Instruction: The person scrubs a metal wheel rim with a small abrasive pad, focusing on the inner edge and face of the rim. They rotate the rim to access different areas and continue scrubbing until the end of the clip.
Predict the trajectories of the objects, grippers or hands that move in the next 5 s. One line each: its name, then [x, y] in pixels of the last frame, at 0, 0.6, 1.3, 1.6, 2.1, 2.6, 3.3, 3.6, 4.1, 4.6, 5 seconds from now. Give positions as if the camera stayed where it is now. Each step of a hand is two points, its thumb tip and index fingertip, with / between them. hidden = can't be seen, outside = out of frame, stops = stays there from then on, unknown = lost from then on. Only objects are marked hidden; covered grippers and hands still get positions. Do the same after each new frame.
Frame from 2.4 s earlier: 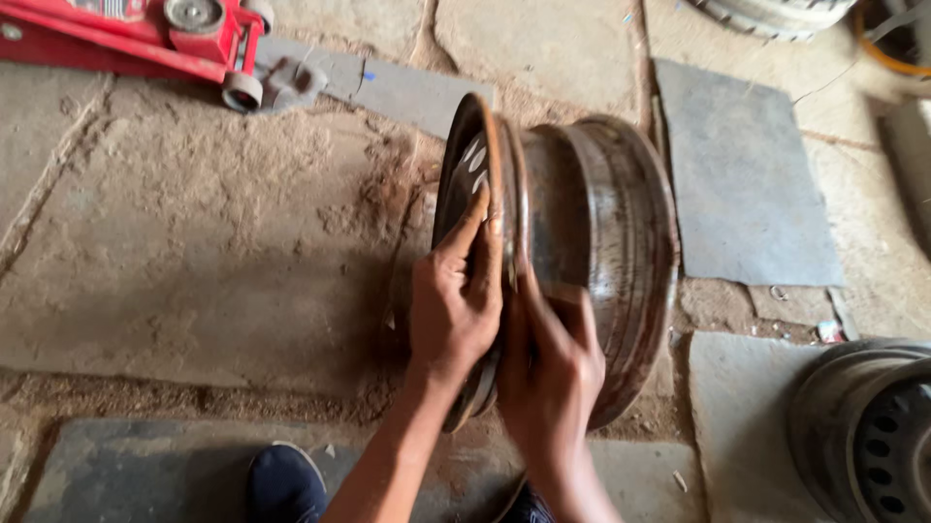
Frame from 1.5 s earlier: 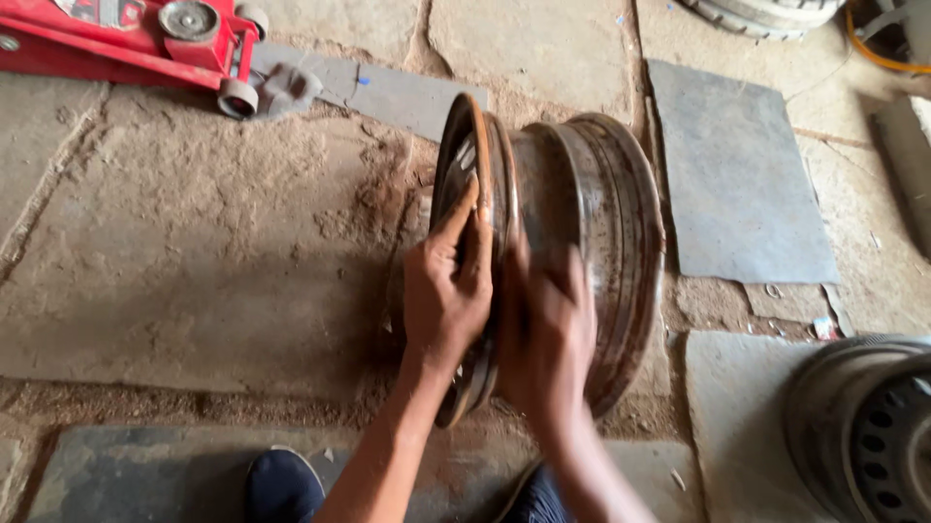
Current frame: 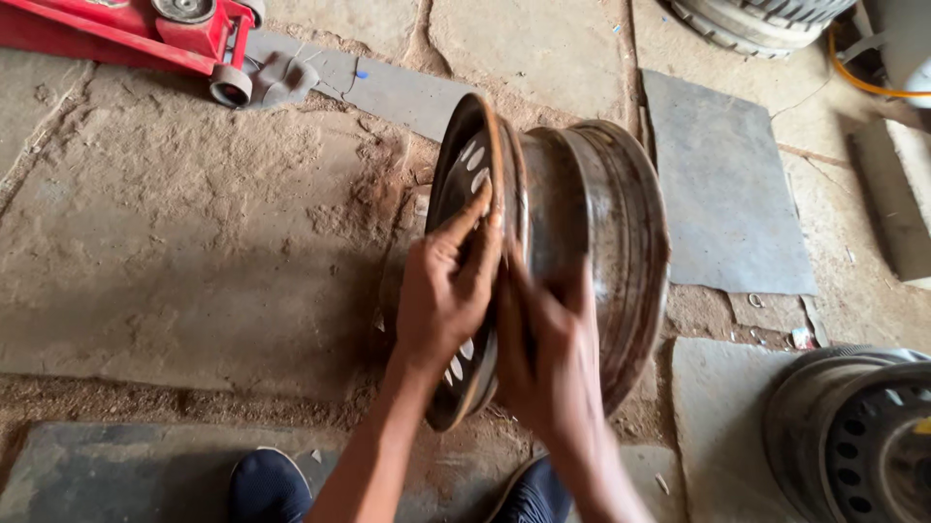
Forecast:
rusty steel wheel rim: [548, 261] [550, 256] [556, 269] [553, 268] [542, 250] [540, 250] [542, 247] [541, 239] [537, 248] [550, 244] [552, 250]
small brown abrasive pad: hidden [512, 295] [577, 269] [529, 286] [524, 173] [518, 232] [511, 116] [509, 263] [515, 279] [516, 235] [513, 252]
left hand: [497, 221]/[498, 183] [500, 237]/[497, 195] [509, 240]/[497, 195] [505, 236]/[497, 193] [493, 244]/[495, 201] [494, 242]/[495, 202] [485, 238]/[488, 238] [486, 251]/[492, 284] [487, 247]/[494, 288] [490, 239]/[499, 277] [485, 243]/[505, 290]
right hand: [513, 287]/[509, 242] [519, 329]/[495, 308] [569, 296]/[568, 278] [521, 295]/[527, 298] [522, 175]/[533, 188] [515, 217]/[520, 222] [515, 125]/[530, 120] [515, 243]/[519, 243] [513, 276]/[515, 270] [512, 201]/[501, 202] [514, 246]/[512, 220]

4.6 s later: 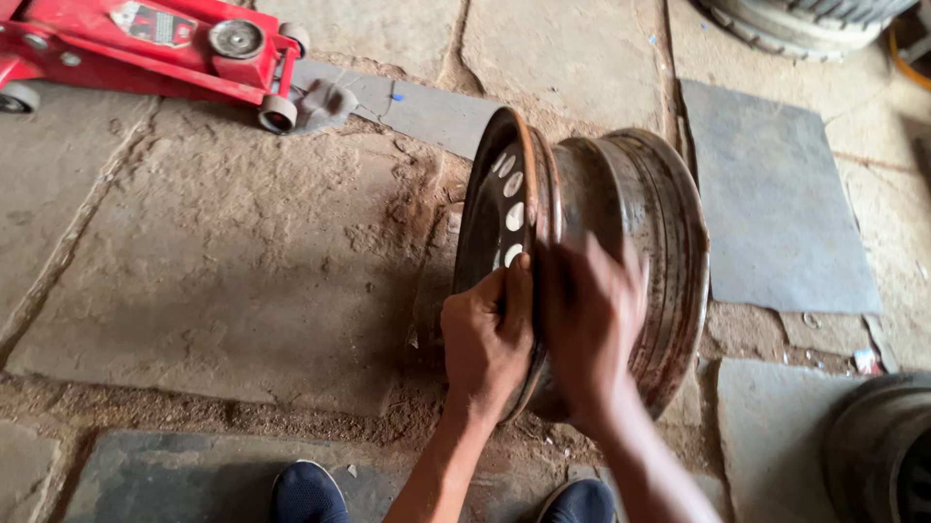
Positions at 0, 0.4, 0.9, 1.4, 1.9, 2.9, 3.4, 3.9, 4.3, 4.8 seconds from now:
rusty steel wheel rim: [580, 270] [583, 276] [583, 274] [584, 276] [583, 268] [577, 281] [575, 284] [576, 304] [577, 316] [585, 305]
small brown abrasive pad: [545, 261] [543, 280] [538, 257] [547, 241] [540, 290] [541, 283] [540, 276] [547, 223] [535, 160] [534, 150]
left hand: [519, 266]/[529, 302] [515, 270]/[535, 316] [508, 280]/[517, 339] [518, 302]/[538, 338] [517, 270]/[539, 309] [513, 302]/[524, 337] [515, 323]/[514, 362] [513, 335]/[512, 362] [524, 337]/[523, 377] [530, 332]/[527, 372]
right hand: [541, 228]/[530, 229] [543, 274]/[541, 248] [537, 271]/[531, 245] [538, 246]/[541, 223] [551, 305]/[565, 267] [545, 298]/[545, 268] [543, 285]/[544, 256] [535, 239]/[539, 217] [538, 162]/[537, 178] [531, 140]/[532, 145]

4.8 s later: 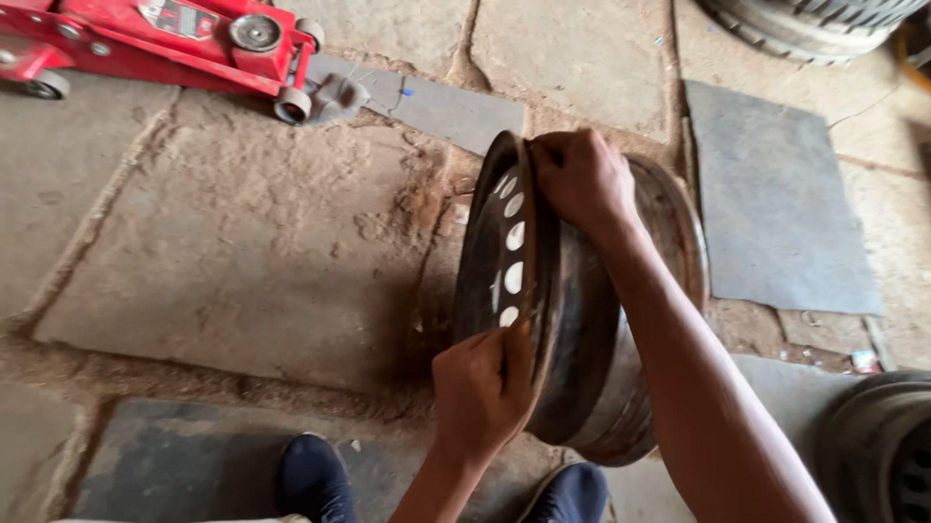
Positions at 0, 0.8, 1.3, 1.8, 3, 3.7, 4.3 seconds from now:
rusty steel wheel rim: [579, 302] [569, 287] [574, 295] [567, 285] [570, 308] [576, 296] [572, 296]
small brown abrasive pad: [535, 151] [524, 275] [506, 280] [494, 256] [500, 184] [503, 263] [508, 259]
left hand: [525, 326]/[520, 365] [501, 304]/[509, 343] [499, 326]/[511, 373] [500, 324]/[503, 358] [513, 329]/[512, 368] [531, 336]/[513, 359] [524, 350]/[517, 362]
right hand: [533, 141]/[533, 146] [536, 316]/[536, 276] [517, 330]/[515, 298] [512, 303]/[498, 269] [517, 188]/[506, 177] [521, 295]/[508, 268] [523, 294]/[515, 267]

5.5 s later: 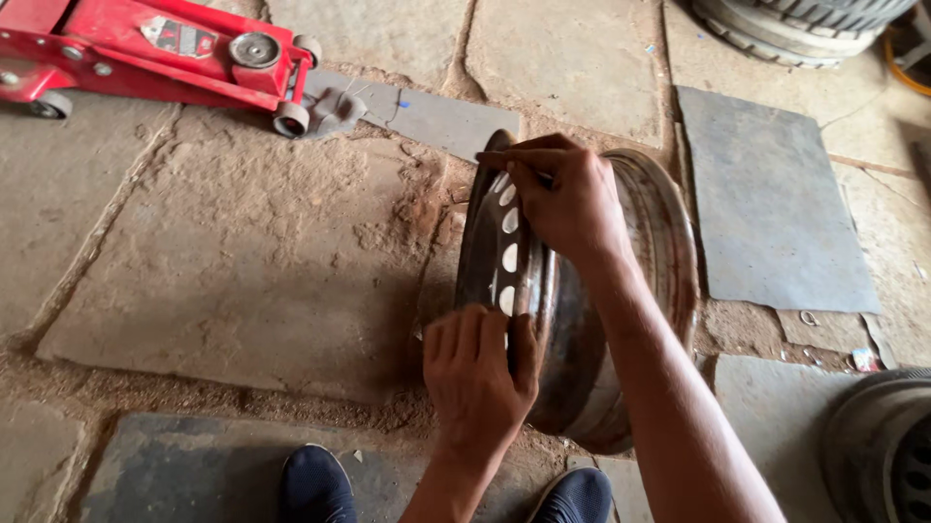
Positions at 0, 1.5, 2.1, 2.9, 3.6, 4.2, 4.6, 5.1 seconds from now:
rusty steel wheel rim: [575, 296] [585, 303] [600, 282] [599, 288] [603, 269] [596, 273] stops
small brown abrasive pad: [493, 160] [508, 156] [519, 197] [513, 136] [516, 208] [514, 148] [523, 193] [510, 186]
left hand: [528, 313]/[509, 323] [533, 288]/[519, 241] [538, 308]/[521, 256] [533, 310]/[518, 261] [529, 304]/[516, 250] stops
right hand: [521, 169]/[505, 161] [528, 172]/[520, 172] [541, 233]/[525, 205] [528, 139]/[521, 143] [539, 223]/[526, 200] [534, 159]/[517, 147] [538, 227]/[530, 193] [536, 214]/[526, 200]

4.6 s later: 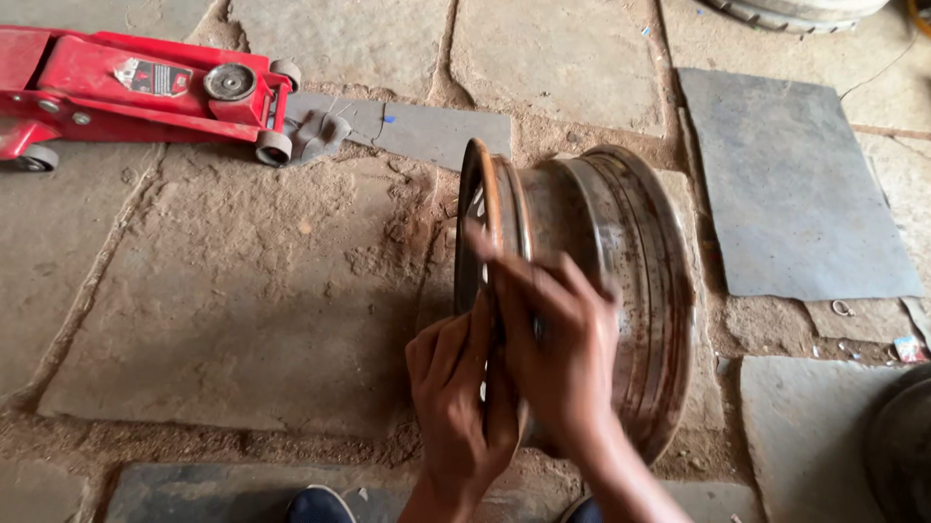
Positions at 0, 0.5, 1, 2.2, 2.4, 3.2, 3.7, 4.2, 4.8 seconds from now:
rusty steel wheel rim: [573, 305] [569, 307] [556, 318] [542, 311] [547, 311] [593, 322] [595, 319] [586, 312] [587, 320]
small brown abrasive pad: [480, 238] [474, 224] [459, 227] [484, 185] [482, 224] [504, 238] [500, 188] [493, 187] [487, 165]
left hand: [496, 355]/[478, 296] [495, 349]/[477, 293] [494, 355]/[477, 305] [509, 359]/[489, 305] [507, 365]/[491, 311] [505, 351]/[491, 297] [505, 348]/[491, 301] [500, 361]/[481, 310] [507, 351]/[480, 299]
right hand: [500, 274]/[487, 238] [503, 252]/[493, 236] [493, 234]/[474, 228] [492, 216]/[469, 206] [485, 247]/[465, 226] [519, 266]/[511, 254] [512, 216]/[505, 223] [506, 215]/[503, 225] [488, 170]/[490, 183]

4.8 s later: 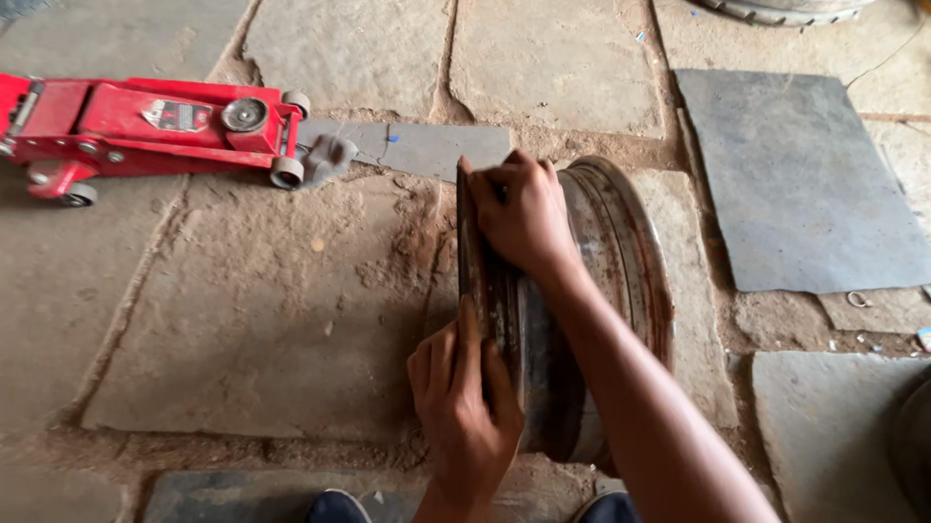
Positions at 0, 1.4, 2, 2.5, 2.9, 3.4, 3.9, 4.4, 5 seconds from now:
rusty steel wheel rim: [566, 314] [547, 304] [544, 314] [541, 318] [532, 316] [531, 315] [527, 318] [529, 316] [520, 315]
small brown abrasive pad: [467, 169] [460, 187] [452, 170] [457, 183] [457, 185] [449, 170] [445, 167] [440, 168] [433, 188]
left hand: [489, 346]/[462, 298] [489, 362]/[456, 315] [484, 364]/[457, 315] [486, 357]/[459, 309] [485, 365]/[459, 316] [488, 368]/[461, 319] stops
right hand: [467, 173]/[473, 185] [474, 210]/[477, 219] [464, 178]/[466, 187] [469, 199]/[469, 204] [486, 223]/[476, 218] [474, 199]/[462, 187] [476, 195]/[462, 186] [469, 182]/[441, 168] [455, 200]/[431, 194]

